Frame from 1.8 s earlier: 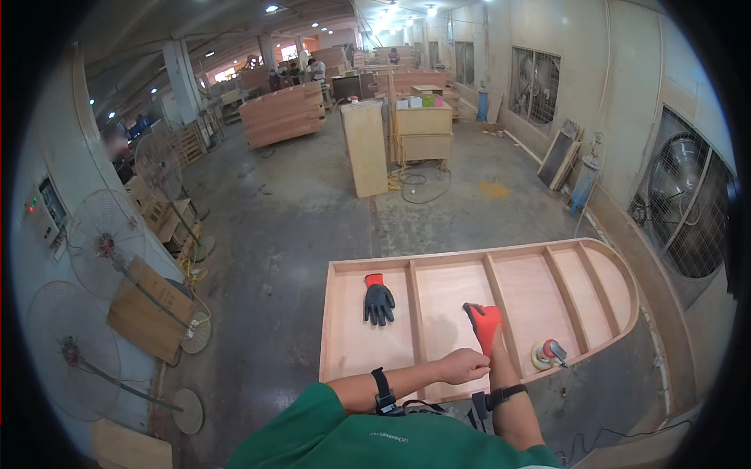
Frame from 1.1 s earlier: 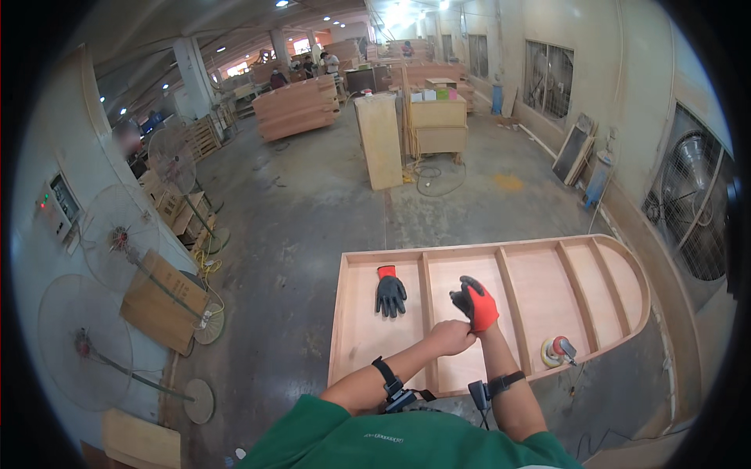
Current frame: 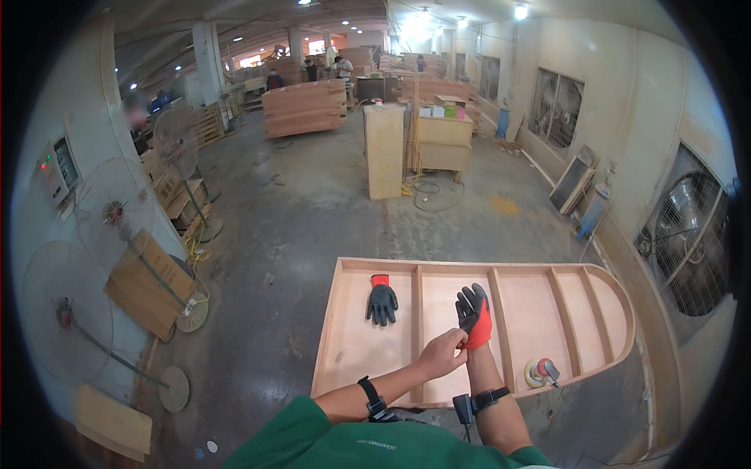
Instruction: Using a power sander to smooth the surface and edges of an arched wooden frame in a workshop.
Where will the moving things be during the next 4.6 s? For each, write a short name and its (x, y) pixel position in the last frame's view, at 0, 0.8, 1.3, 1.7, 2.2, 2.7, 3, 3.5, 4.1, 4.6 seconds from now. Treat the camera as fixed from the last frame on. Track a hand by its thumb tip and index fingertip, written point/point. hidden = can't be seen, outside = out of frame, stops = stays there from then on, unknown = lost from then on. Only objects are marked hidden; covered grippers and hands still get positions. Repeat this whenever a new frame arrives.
red and black work glove: (381, 300) (381, 300) (381, 300) (381, 300) (381, 300) (380, 306) (409, 314) (416, 367) (429, 378) (439, 390)
left hand: (468, 351)/(465, 340) (458, 315)/(461, 307) (465, 363)/(450, 368) (456, 357)/(449, 349) (440, 365)/(440, 363) (377, 318)/(374, 313) (393, 323)/(398, 317) (398, 380)/(401, 378) (415, 355)/(422, 361) (420, 380)/(426, 380)
right hand: (482, 295)/(475, 284) (476, 262)/(467, 250) (456, 302)/(455, 294) (443, 343)/(447, 337) (448, 373)/(448, 365) (457, 435)/(467, 427) (453, 396)/(460, 387) (429, 367)/(427, 365) (435, 386)/(430, 373) (437, 385)/(434, 372)

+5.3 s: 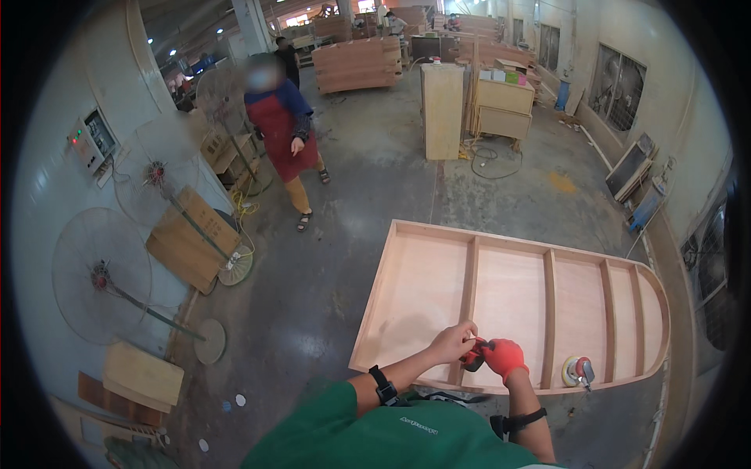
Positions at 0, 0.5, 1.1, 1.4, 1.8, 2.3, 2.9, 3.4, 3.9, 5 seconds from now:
red and black work glove: (474, 354) (478, 333) (477, 308) (474, 321) (485, 293) (479, 265) (509, 305) hidden hidden hidden
left hand: (472, 340)/(475, 337) (470, 354)/(471, 355) (473, 305)/(482, 294) (474, 309)/(485, 306) (485, 272)/(507, 272) (494, 245)/(502, 236) (516, 273)/(526, 279) (558, 324)/(552, 336) (422, 382)/(407, 383) outside
right hand: (487, 348)/(489, 349) (479, 335)/(486, 341) (467, 339)/(475, 343) (456, 351)/(465, 350) (454, 348)/(458, 345) (461, 333)/(470, 327) (474, 369)/(475, 368) (504, 448)/(506, 446) outside outside

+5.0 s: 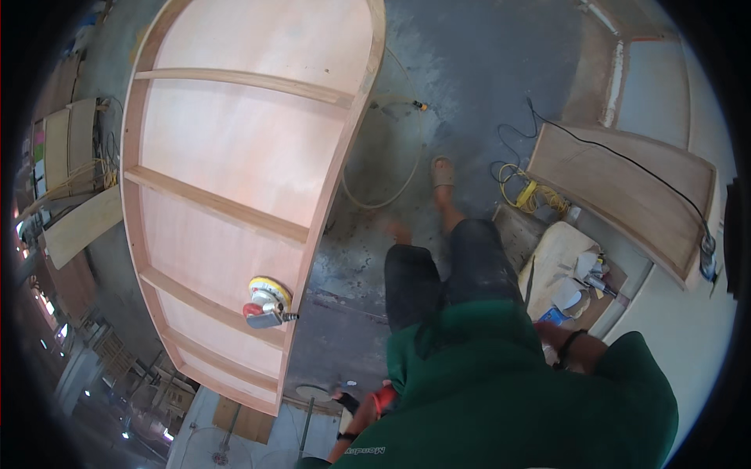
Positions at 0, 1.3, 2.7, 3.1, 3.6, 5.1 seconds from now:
red and white air sander: (268, 304) (268, 304) (271, 290) (278, 281) (206, 362) (197, 371)
air hose with yellow coupler: (399, 190) (451, 143) (348, 353) (305, 316) (313, 255) (278, 305)
light blue sanding disc: hidden hidden hidden (238, 237) (185, 322) (171, 340)
left hand: (396, 385)/(395, 380) (397, 261)/(389, 243) (302, 381)/(299, 363) (288, 377)/(282, 346) (294, 351)/(274, 307) (258, 408)/(237, 385)
right hand: (512, 314)/(514, 312) (495, 19)/(476, 14) (273, 287)/(253, 266) (241, 233)/(223, 232) (189, 326)/(160, 273) (184, 351)/(163, 329)

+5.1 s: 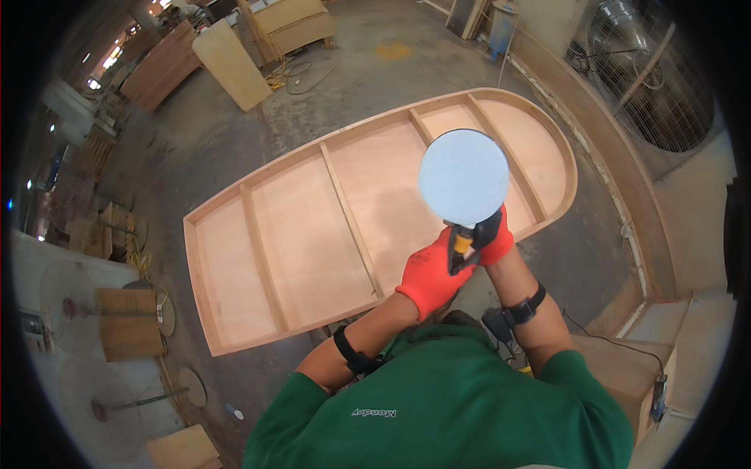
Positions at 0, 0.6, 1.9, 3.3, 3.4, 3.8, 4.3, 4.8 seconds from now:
red and white air sander: (467, 199) (482, 222) (569, 223) (477, 344) (477, 350) (484, 391) (497, 413) (517, 414)
air hose with yellow coupler: (462, 246) (459, 319) (593, 291) (532, 304) (530, 309) (524, 364) (538, 395) (555, 404)
light blue sanding disc: (464, 177) (479, 204) (546, 226) (499, 433) (501, 435) (514, 454) (517, 456) hidden
left hand: (467, 255)/(453, 237) (448, 231)/(447, 226) (557, 251)/(551, 252) (507, 432)/(510, 428) (510, 435)/(514, 430) (520, 453)/(521, 449) (524, 460)/(531, 452) outside
right hand: (485, 187)/(465, 170) (499, 212)/(476, 198) (575, 237)/(578, 195) (465, 356)/(448, 355) (466, 362)/(450, 360) (471, 403)/(454, 404) (486, 425)/(467, 421) (506, 423)/(484, 412)

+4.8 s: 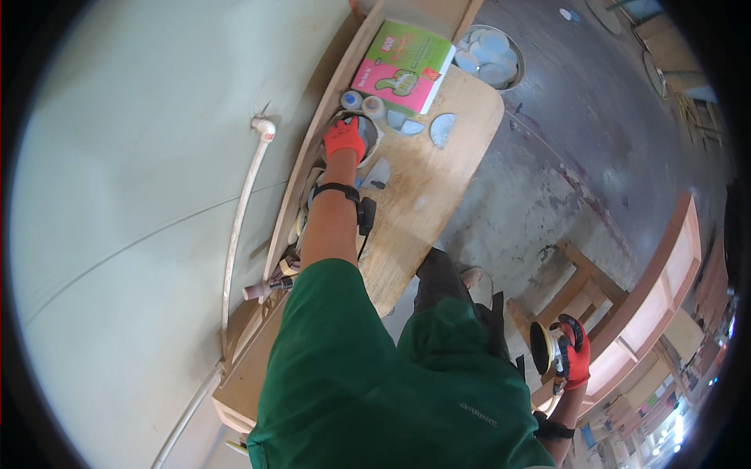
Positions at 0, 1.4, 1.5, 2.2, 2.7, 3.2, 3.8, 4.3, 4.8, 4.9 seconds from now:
red and white air sander: (553, 349) (537, 322) (540, 316) (556, 348) (533, 404) (547, 423) (545, 413) (545, 426) (563, 419) (563, 418)
air hose with yellow coupler: (554, 396) hidden hidden (531, 379) (507, 424) (508, 435) (509, 447) (541, 432) (553, 434) (553, 434)
light blue sanding disc: (363, 132) (340, 139) (344, 140) (567, 222) (591, 397) (560, 407) (564, 421) (565, 419) hidden hidden
left hand: (359, 137)/(352, 120) (324, 148)/(316, 134) (319, 135)/(308, 127) (546, 201)/(546, 184) (598, 372)/(598, 375) (566, 389)/(563, 385) (560, 411)/(539, 408) (569, 409)/(548, 411) (572, 409)/(552, 418) (573, 410)/(553, 419)
right hand: (561, 340)/(565, 317) (545, 320)/(552, 297) (546, 318)/(552, 296) (570, 349)/(565, 333) (541, 409)/(542, 395) (546, 427)/(551, 418) (545, 416)/(546, 410) (543, 427)/(536, 435) (559, 416)/(559, 429) (559, 415)/(560, 428)

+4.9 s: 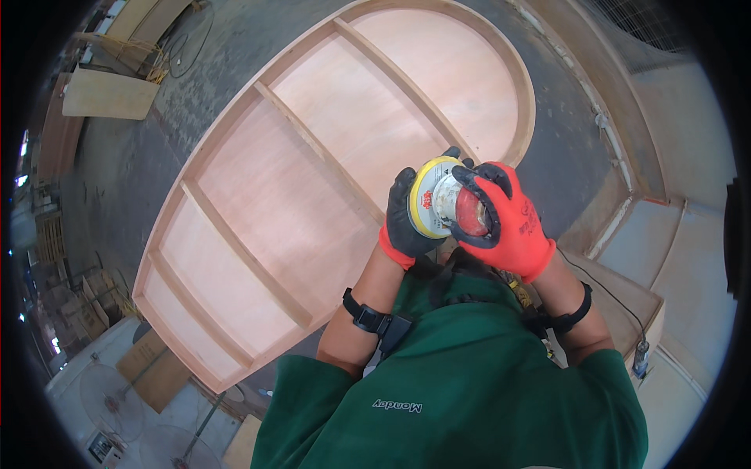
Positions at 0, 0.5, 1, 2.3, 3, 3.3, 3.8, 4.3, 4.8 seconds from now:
red and white air sander: (449, 202) (485, 194) (466, 192) (516, 153) (471, 9) outside (309, 22) outside outside
air hose with yellow coupler: (516, 290) (537, 276) (586, 202) (596, 147) (550, 72) (498, 20) outside outside outside
left hand: (400, 168)/(456, 153) (364, 159)/(386, 141) (325, 153)/(289, 158) (324, 158)/(286, 162) (343, 191)/(316, 196) (356, 209)/(340, 221) (357, 206)/(345, 220) (360, 203)/(348, 218) (352, 201)/(342, 217)
right hand: (462, 234)/(468, 177) (489, 212)/(495, 171) (476, 222)/(459, 194) (530, 169)/(513, 147) (479, 14)/outside outside (318, 21)/(288, 14) (373, 0)/outside outside

